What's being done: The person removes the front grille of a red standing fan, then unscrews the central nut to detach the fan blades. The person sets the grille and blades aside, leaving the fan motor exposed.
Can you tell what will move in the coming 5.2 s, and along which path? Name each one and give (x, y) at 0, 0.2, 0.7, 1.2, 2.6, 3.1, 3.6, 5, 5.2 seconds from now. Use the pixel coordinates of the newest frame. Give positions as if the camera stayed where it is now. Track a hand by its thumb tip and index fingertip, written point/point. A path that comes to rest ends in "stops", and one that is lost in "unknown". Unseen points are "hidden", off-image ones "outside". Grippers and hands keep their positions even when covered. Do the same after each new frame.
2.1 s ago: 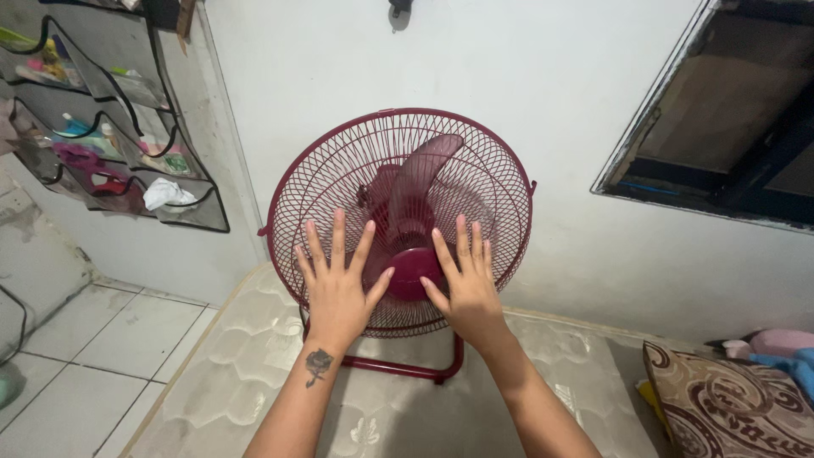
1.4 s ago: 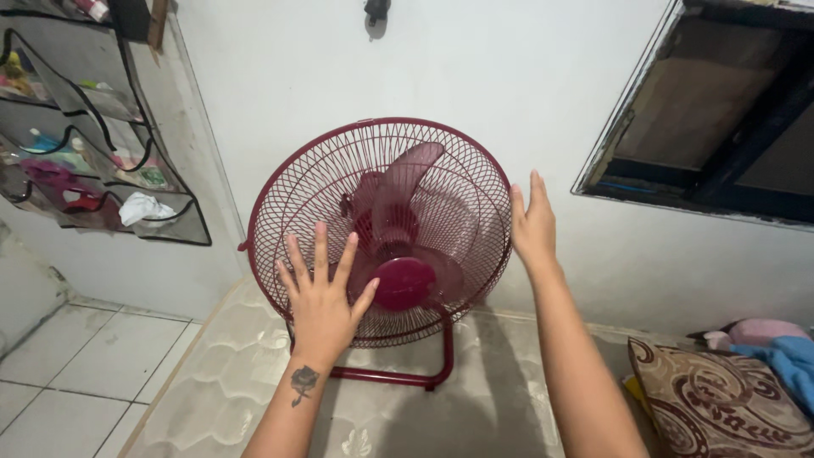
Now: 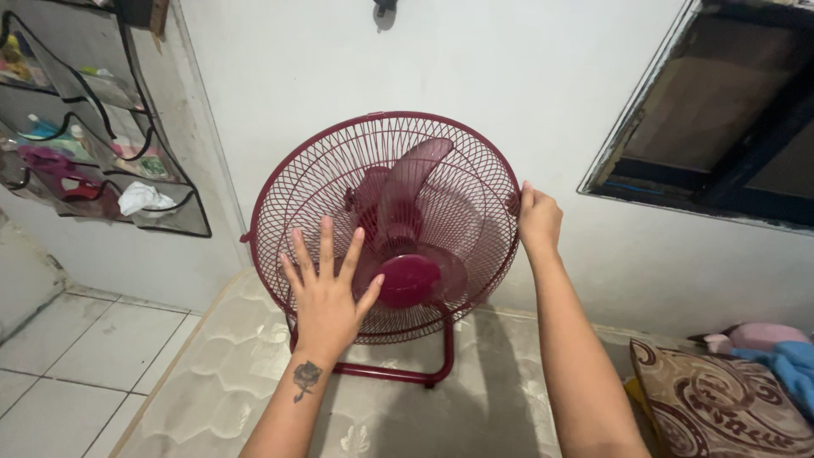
left hand: (382, 278)/(360, 228) (391, 286)/(360, 227) (394, 292)/(357, 226) (398, 291)/(360, 227) (395, 298)/(355, 228) (397, 297)/(356, 229) (395, 296)/(356, 231) (391, 312)/(360, 227) (391, 311)/(358, 230)
right hand: (527, 182)/(523, 196) (528, 185)/(523, 192) (531, 188)/(526, 191) (518, 273)/(508, 278) (470, 304)/(459, 305) (393, 338)/(382, 338) (338, 293)/(324, 289) (333, 307)/(314, 301) (331, 316)/(311, 312)

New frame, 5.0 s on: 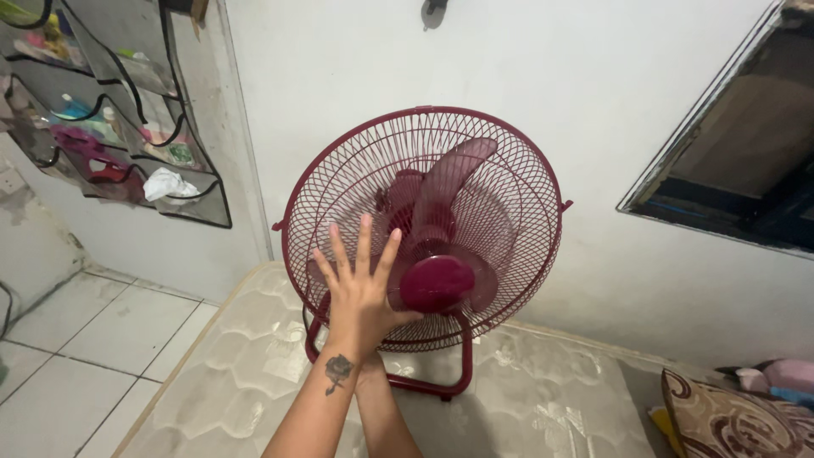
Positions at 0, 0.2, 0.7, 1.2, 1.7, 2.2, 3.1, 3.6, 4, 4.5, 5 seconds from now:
left hand: (420, 320)/(397, 231) (420, 319)/(395, 234) (420, 326)/(393, 243) (243, 238)/(257, 257) (279, 214)/(282, 238) (283, 211)/(278, 237) (280, 206)/(271, 230) (274, 228)/(268, 242) (300, 274)/(278, 267) (306, 284)/(284, 275) (315, 283)/(287, 274)
right hand: (356, 308)/(336, 301) (353, 317)/(332, 312) (451, 248)/(436, 264) (503, 135)/(502, 134) (499, 139)/(500, 132) (496, 136)/(498, 125) (494, 139)/(498, 125) (492, 138)/(494, 126) (559, 158)/(562, 132) (561, 268)/(536, 258) (559, 270)/(542, 261)

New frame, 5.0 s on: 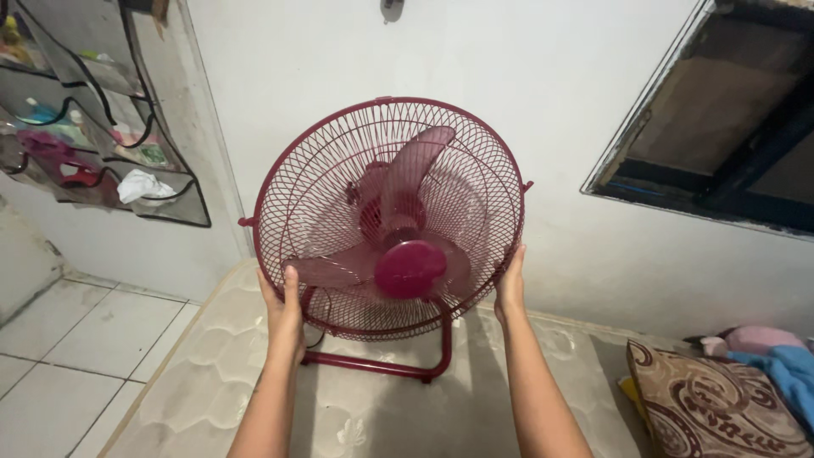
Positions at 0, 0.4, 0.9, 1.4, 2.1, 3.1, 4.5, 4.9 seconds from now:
red wire front fan grille: (392, 223) (390, 219) (390, 218) (385, 220) (390, 221) (388, 224) (544, 318) (605, 373)
left hand: (289, 271)/(261, 266) (289, 271)/(259, 274) (307, 270)/(255, 273) (306, 278)/(254, 275) (307, 282)/(260, 272) (300, 277)/(262, 270) (432, 419)/(435, 399) (425, 339)/(471, 357)

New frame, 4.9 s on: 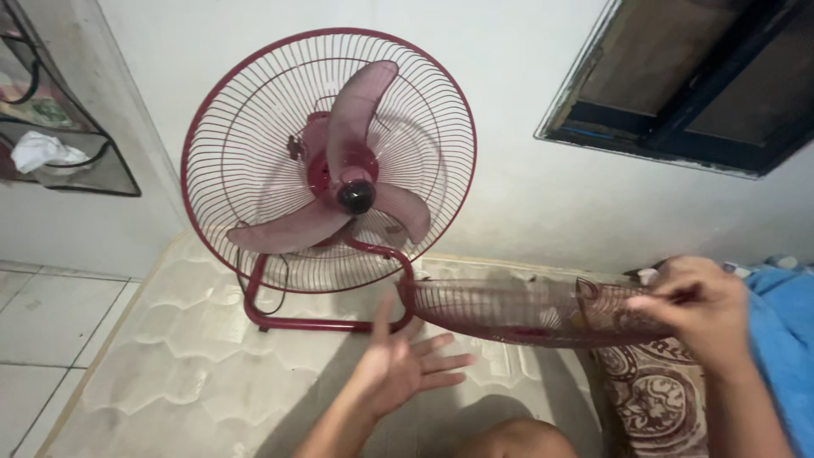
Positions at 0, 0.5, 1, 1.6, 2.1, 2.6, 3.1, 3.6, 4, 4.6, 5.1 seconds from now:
red wire front fan grille: (553, 313) (514, 309) (487, 308) stops
left hand: (379, 296)/(428, 310) (427, 335)/(445, 333) (433, 341)/(429, 325) (436, 360)/(431, 337) (277, 326)/(255, 313) (306, 193)/(278, 172) (341, 171)/(330, 164) (340, 170)/(336, 163) stops
right hand: (634, 301)/(657, 305) (525, 372)/(558, 364) (518, 394)/(524, 386) (522, 406)/(514, 391) (541, 386)/(520, 351) (359, 222)/(375, 213) (332, 202)/(369, 193) (331, 211)/(357, 197) (345, 223)/(347, 189) (338, 206)/(368, 189) (344, 220)/(343, 190)

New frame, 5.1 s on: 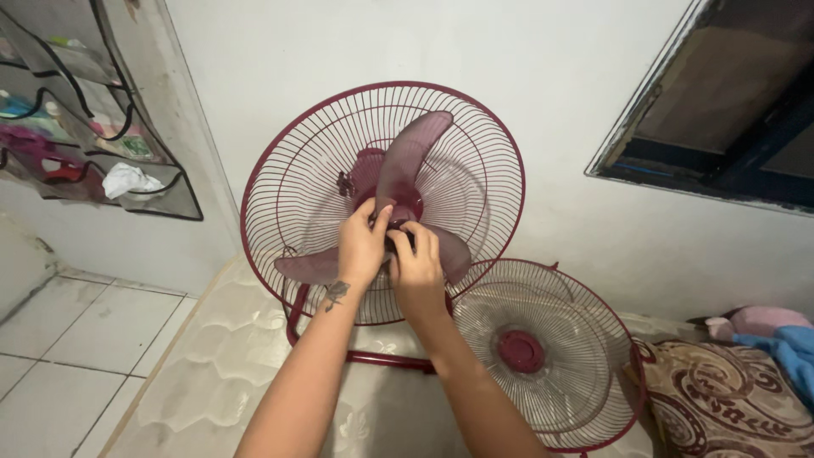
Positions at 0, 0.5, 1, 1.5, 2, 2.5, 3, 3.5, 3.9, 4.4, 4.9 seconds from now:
right hand: (391, 256)/(391, 228) (388, 254)/(400, 225) (393, 259)/(398, 226) (385, 247)/(408, 224) (383, 246)/(404, 228) (390, 255)/(395, 227) (395, 262)/(387, 238) (409, 264)/(385, 238) (385, 243)/(413, 246) (385, 244)/(416, 229) (387, 243)/(412, 234)

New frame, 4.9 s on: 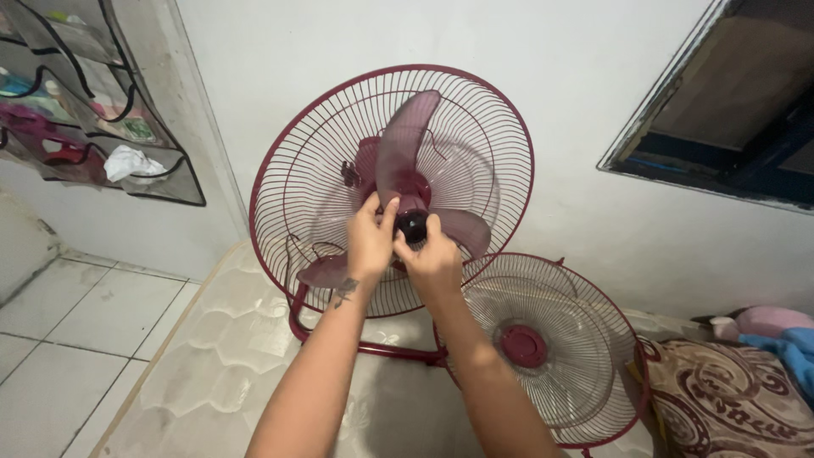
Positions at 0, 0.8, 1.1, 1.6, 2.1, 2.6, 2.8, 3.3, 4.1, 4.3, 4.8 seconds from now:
right hand: (396, 234)/(421, 227) (395, 236)/(422, 248) (394, 237)/(421, 251) (393, 238)/(421, 241) (398, 242)/(423, 228) (400, 224)/(426, 230) (400, 227)/(427, 229) (393, 231)/(426, 225) (391, 235)/(420, 223) (394, 234)/(423, 221) (405, 224)/(428, 237)

